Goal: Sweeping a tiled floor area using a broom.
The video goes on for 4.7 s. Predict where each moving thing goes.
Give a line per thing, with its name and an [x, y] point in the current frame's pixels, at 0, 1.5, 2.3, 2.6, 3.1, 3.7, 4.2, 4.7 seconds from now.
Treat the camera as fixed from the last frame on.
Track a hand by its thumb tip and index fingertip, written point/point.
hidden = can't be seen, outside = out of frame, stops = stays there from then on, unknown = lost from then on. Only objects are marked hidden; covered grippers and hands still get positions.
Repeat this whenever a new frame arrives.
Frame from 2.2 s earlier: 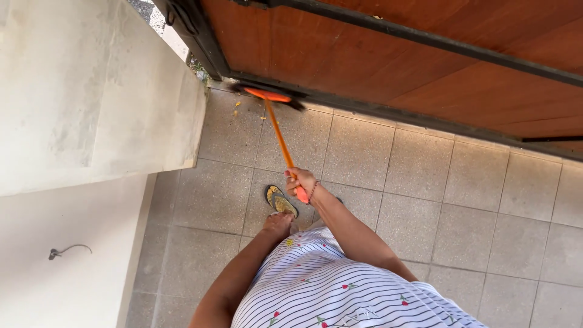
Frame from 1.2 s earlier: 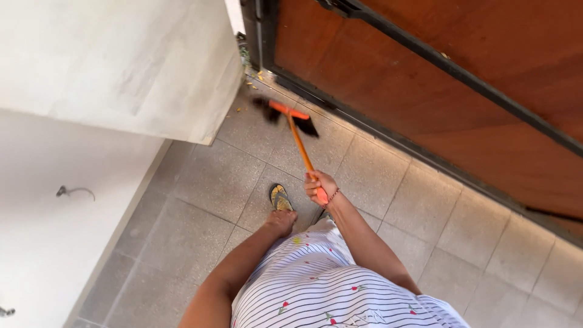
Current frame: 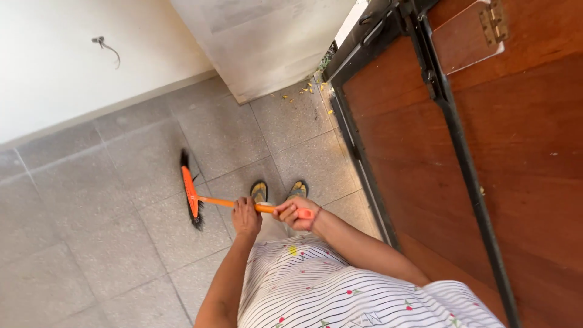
orange broom with black bristles: [230, 204] [332, 140] [314, 126] [320, 172] [309, 124] [327, 191] [310, 149] [315, 144]
left hand: [259, 207]/[254, 202] [275, 179]/[283, 173] [255, 175]/[267, 167] [255, 175]/[267, 168] [251, 173]/[261, 166] [250, 175]/[262, 168] [254, 177]/[266, 168] [252, 168]/[264, 162]
right hand: [279, 207]/[274, 210] [335, 189]/[334, 187] [309, 157]/[310, 161] [312, 213]/[311, 213] [302, 155]/[303, 158] [315, 211]/[312, 216] [311, 196]/[312, 202] [345, 172]/[344, 175]

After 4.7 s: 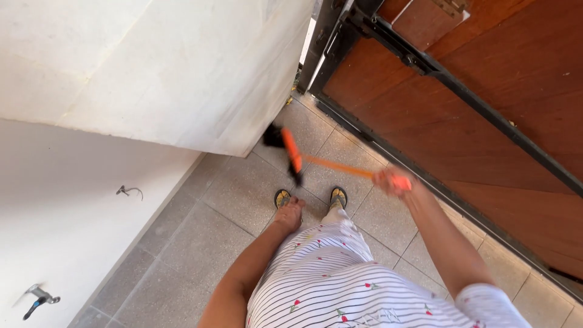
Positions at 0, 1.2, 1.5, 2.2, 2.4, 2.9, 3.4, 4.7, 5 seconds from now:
orange broom with black bristles: [337, 167] [386, 231] [411, 267] outside outside outside outside outside outside
left hand: [297, 217]/[303, 206] [334, 233]/[341, 228] [360, 258]/[367, 254] [408, 309]/[412, 308] [428, 313]/[430, 315] [505, 311]/[502, 313] [530, 316]/[530, 314] outside outside
right hand: [378, 175]/[379, 179] [396, 286]/[386, 277] [410, 320]/[403, 310] outside outside outside outside outside outside

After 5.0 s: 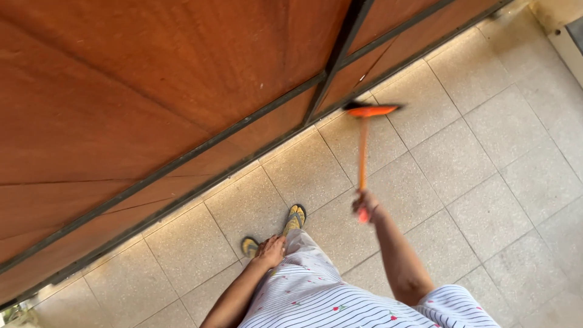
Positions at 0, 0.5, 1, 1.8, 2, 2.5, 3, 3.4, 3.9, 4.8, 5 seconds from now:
orange broom with black bristles: [363, 155] [253, 226] [326, 223] [475, 199] [494, 182] [556, 110] outside outside [550, 27] [542, 75] [573, 47]
left hand: [283, 249]/[283, 242] [274, 258]/[276, 250] [286, 267]/[290, 260] [407, 229]/[410, 227] [412, 219]/[415, 217] [458, 146]/[463, 146] [488, 109]/[490, 107] [524, 99]/[519, 96] [515, 111]/[509, 107] [515, 153]/[507, 146] [515, 152]/[506, 146]
right hand: [357, 189]/[355, 194] [305, 258]/[293, 264] [339, 273]/[329, 271] [480, 246]/[467, 244] [500, 229]/[485, 224] [558, 150]/[540, 145] outside [574, 40]/[572, 42] [543, 64]/[539, 65] [577, 104]/[566, 108] [576, 77]/[574, 80]

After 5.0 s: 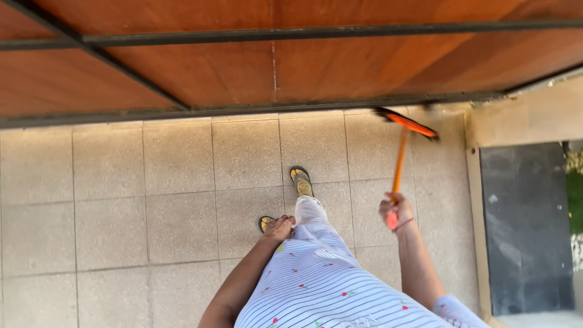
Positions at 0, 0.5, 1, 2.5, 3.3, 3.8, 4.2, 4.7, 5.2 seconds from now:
orange broom with black bristles: [399, 164] [269, 163] [281, 175] [145, 163] outside [79, 187] [105, 172] outside outside
left hand: [293, 231]/[294, 222] [282, 235]/[282, 226] [264, 242]/[265, 233] [155, 215]/[157, 207] [90, 262]/[88, 256] [67, 251]/[70, 242] [18, 259]/[21, 249] outside outside
right hand: [390, 193]/[386, 195] [274, 189]/[274, 197] [304, 207]/[301, 216] [178, 187]/[173, 198] [21, 197]/[12, 205] [93, 208]/[82, 221] [101, 182]/[89, 193] outside [0, 180]/outside

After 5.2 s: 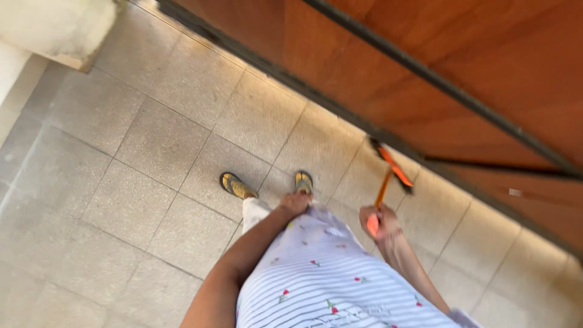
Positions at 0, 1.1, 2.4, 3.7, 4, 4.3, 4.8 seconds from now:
orange broom with black bristles: [383, 189] [289, 162] [232, 96] [113, 49] [176, 84] [148, 73] [27, 9]
left hand: [307, 205]/[308, 203] [231, 192]/[239, 187] [200, 135]/[209, 126] [109, 101]/[119, 99] [112, 114]/[123, 113] [80, 104]/[95, 102] [49, 96]/[55, 98]
right hand: [377, 201]/[376, 207] [294, 189]/[287, 195] [246, 137]/[236, 143] [114, 101]/[99, 107] [167, 116]/[153, 122] [123, 95]/[129, 93] [27, 73]/[9, 72]

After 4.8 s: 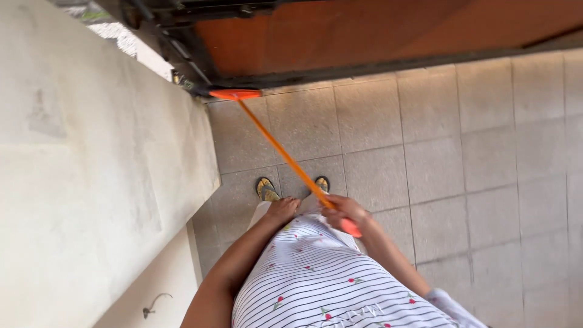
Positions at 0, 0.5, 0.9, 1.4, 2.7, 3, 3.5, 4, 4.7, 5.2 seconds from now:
orange broom with black bristles: [281, 150] [415, 189] [309, 175] [321, 187] [390, 241] [449, 275] [360, 213] [324, 196] [265, 228] [238, 119]
left hand: [298, 209]/[296, 207] [309, 215]/[310, 209] [303, 221]/[305, 216] [307, 215]/[307, 211] [321, 237]/[325, 233] [339, 254]/[341, 251] [342, 256]/[344, 250] [324, 242]/[325, 235] [290, 223]/[291, 220] [298, 201]/[295, 197]
right hand: [328, 197]/[322, 205] [415, 225]/[413, 230] [301, 212]/[298, 201] [369, 238]/[362, 219] [383, 294]/[388, 280] [429, 298]/[428, 296] [342, 247]/[344, 243] [369, 241]/[358, 223] [318, 194]/[319, 196] [268, 94]/[268, 103]

